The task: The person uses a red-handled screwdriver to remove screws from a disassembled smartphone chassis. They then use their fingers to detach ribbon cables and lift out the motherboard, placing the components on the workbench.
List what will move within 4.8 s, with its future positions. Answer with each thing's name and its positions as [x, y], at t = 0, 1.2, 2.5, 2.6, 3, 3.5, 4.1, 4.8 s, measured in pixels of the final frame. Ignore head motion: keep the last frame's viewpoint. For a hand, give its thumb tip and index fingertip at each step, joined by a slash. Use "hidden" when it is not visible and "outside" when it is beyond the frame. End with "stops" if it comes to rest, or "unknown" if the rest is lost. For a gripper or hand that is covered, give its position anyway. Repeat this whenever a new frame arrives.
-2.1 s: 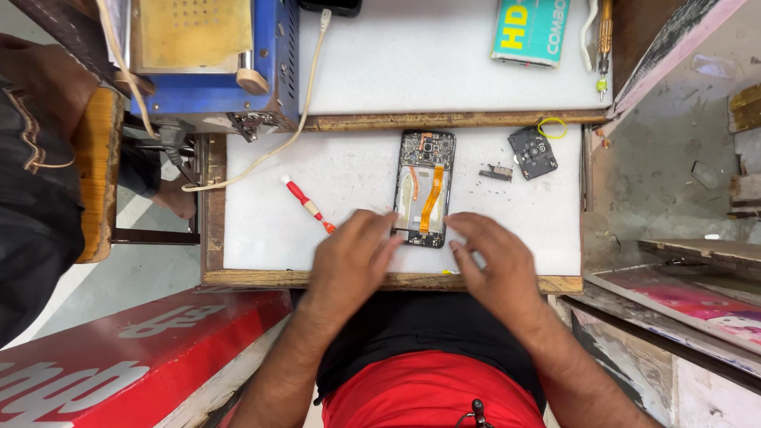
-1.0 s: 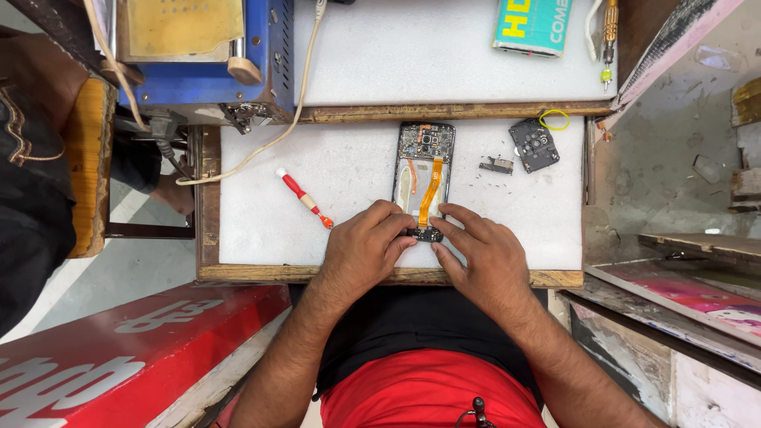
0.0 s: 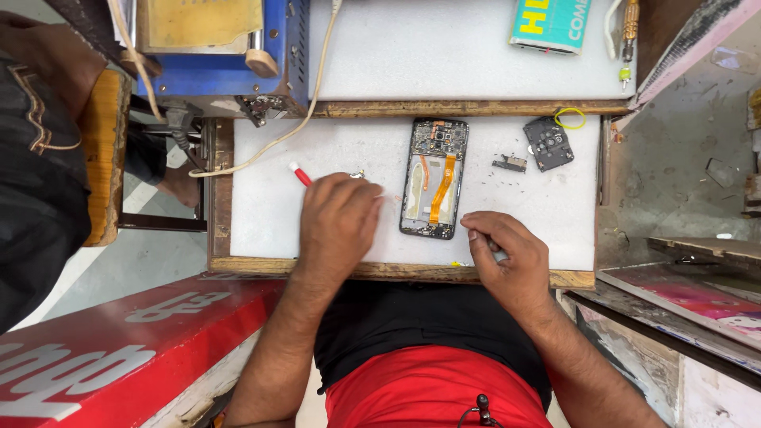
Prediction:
left hand: [381, 202]/[376, 190] [454, 159]/[447, 156] [433, 188]/[436, 155] [444, 183]/[442, 150] [442, 180]/[440, 172] [417, 247]/[413, 227] [423, 243]/[414, 228] [422, 231]/[416, 228]
right hand: [475, 233]/[470, 222] [463, 237]/[458, 225] [463, 238]/[456, 225] [462, 236]/[455, 224] [465, 236]/[458, 224] [462, 240]/[457, 222] [464, 236]/[452, 219] [456, 238]/[451, 222]

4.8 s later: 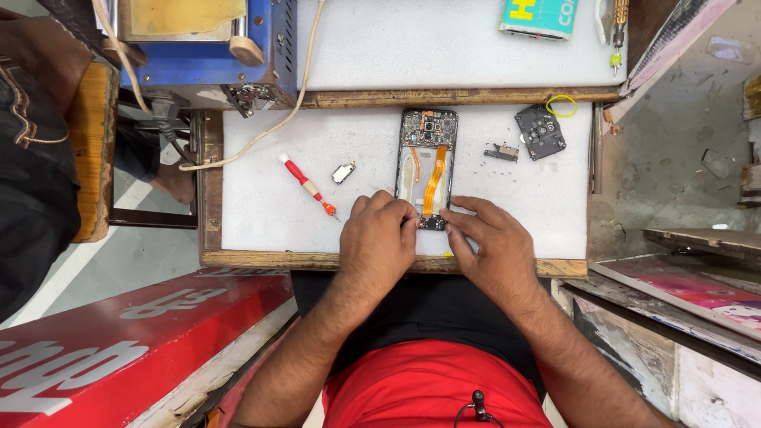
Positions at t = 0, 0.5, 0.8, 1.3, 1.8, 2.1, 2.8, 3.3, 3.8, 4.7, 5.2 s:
orange ribbon cable with charging board: [433, 184] [433, 184] [432, 187] [434, 181] [441, 192] [431, 185] [324, 148] stops
left hand: [416, 222]/[410, 219] [416, 221]/[412, 219] [423, 229]/[424, 212] [425, 208]/[426, 202] [422, 214]/[425, 204] [409, 207]/[415, 196] [418, 242]/[415, 207] [423, 238]/[418, 212] stops
right hand: [451, 229]/[445, 212] [449, 230]/[445, 214] [453, 228]/[446, 211] [450, 218]/[449, 207] [450, 218]/[448, 209] [450, 219]/[447, 209] [448, 217]/[452, 210] [457, 210]/[458, 208] [461, 204]/[459, 202] [465, 179]/[462, 183] [638, 169]/[642, 173]

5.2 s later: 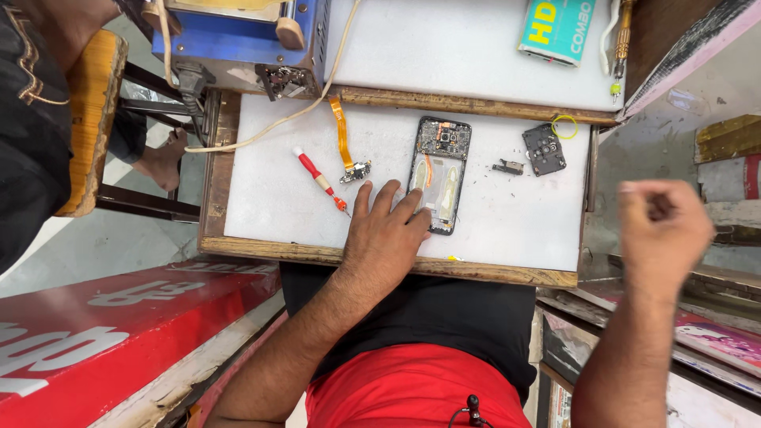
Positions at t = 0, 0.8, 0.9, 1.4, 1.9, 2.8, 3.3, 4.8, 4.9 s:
phone motherboard: [444, 137] [444, 137] [444, 137] [444, 137] [444, 137] [452, 147] [452, 147] [397, 138] [397, 138]
left hand: [426, 239]/[423, 213] [429, 229]/[420, 217] [430, 228]/[419, 217] [427, 226]/[433, 207] [437, 209]/[429, 195] [445, 175]/[453, 139] [436, 155]/[442, 137] [455, 172]/[472, 160] [451, 173]/[475, 156]
right hand: [630, 190]/[634, 194] [474, 236]/[482, 212] [459, 233]/[472, 210] [458, 220]/[461, 211] [459, 219]/[462, 209] [458, 226]/[462, 220] [461, 222]/[466, 219] [450, 256]/[454, 235] [448, 257]/[454, 235]

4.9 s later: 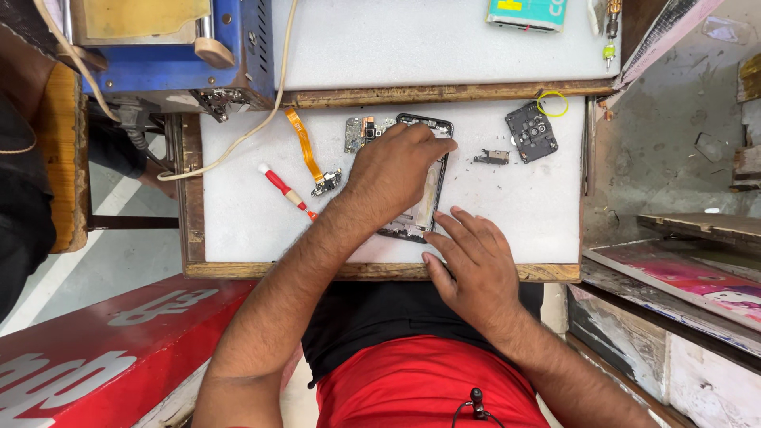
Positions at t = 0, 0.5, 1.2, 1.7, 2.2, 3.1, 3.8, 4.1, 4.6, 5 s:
left hand: [424, 165]/[448, 143] [433, 163]/[439, 150] [403, 203]/[415, 186] [412, 206]/[417, 189] [412, 205]/[416, 190] [411, 205]/[414, 188] [411, 203]/[414, 188] [412, 207]/[415, 190] [414, 201]/[413, 186] [416, 201]/[415, 185]
right hand: [427, 254]/[429, 232] [436, 247]/[434, 232] [443, 167]/[441, 154] [444, 167]/[441, 158] [450, 175]/[444, 161] [446, 180]/[448, 163] [433, 181]/[436, 172] [436, 174]/[441, 152] [432, 175]/[441, 171] [436, 171]/[441, 169]

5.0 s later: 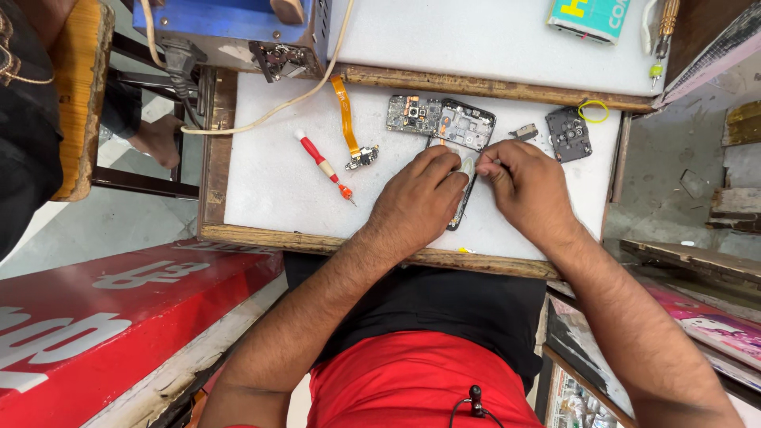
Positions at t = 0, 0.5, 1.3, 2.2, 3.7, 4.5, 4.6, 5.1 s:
left hand: [458, 191]/[461, 174] [459, 189]/[461, 172] [462, 193]/[463, 175] [365, 162]/[364, 145] [451, 196]/[449, 184] [449, 192]/[444, 187] [454, 195]/[450, 187] [459, 184]/[451, 178]
right hand: [482, 164]/[487, 163] [473, 159]/[478, 161] [511, 186]/[519, 166] [530, 153]/[528, 143] [474, 217]/[471, 186] [485, 204]/[473, 175] [486, 201]/[474, 173] [490, 202]/[477, 181]

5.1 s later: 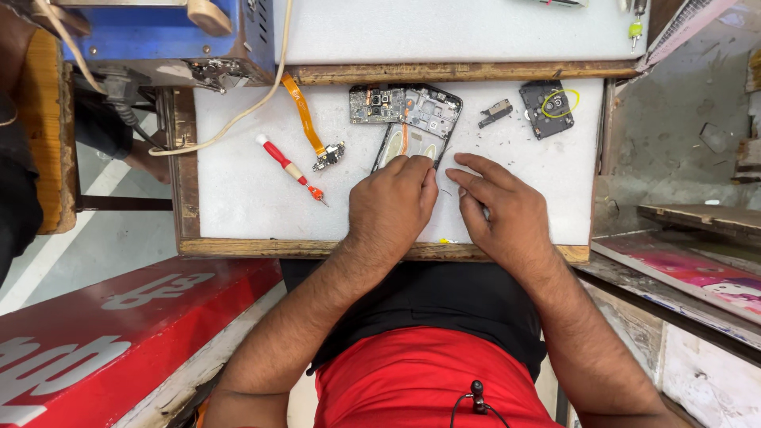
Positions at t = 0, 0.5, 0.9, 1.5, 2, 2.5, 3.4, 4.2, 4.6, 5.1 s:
left hand: [433, 175]/[424, 171] [436, 168]/[427, 168] [439, 170]/[429, 174] [441, 172]/[431, 170] [442, 174]/[432, 172] [434, 163]/[428, 165] [442, 175]/[440, 169] [429, 178]/[427, 165] [431, 175]/[431, 167] [434, 200]/[435, 190]
right hand: [467, 192]/[451, 172] [464, 190]/[450, 154] [472, 188]/[451, 151] [475, 188]/[453, 154] [475, 188]/[453, 153] [474, 184]/[451, 152] [475, 183]/[452, 154] stops

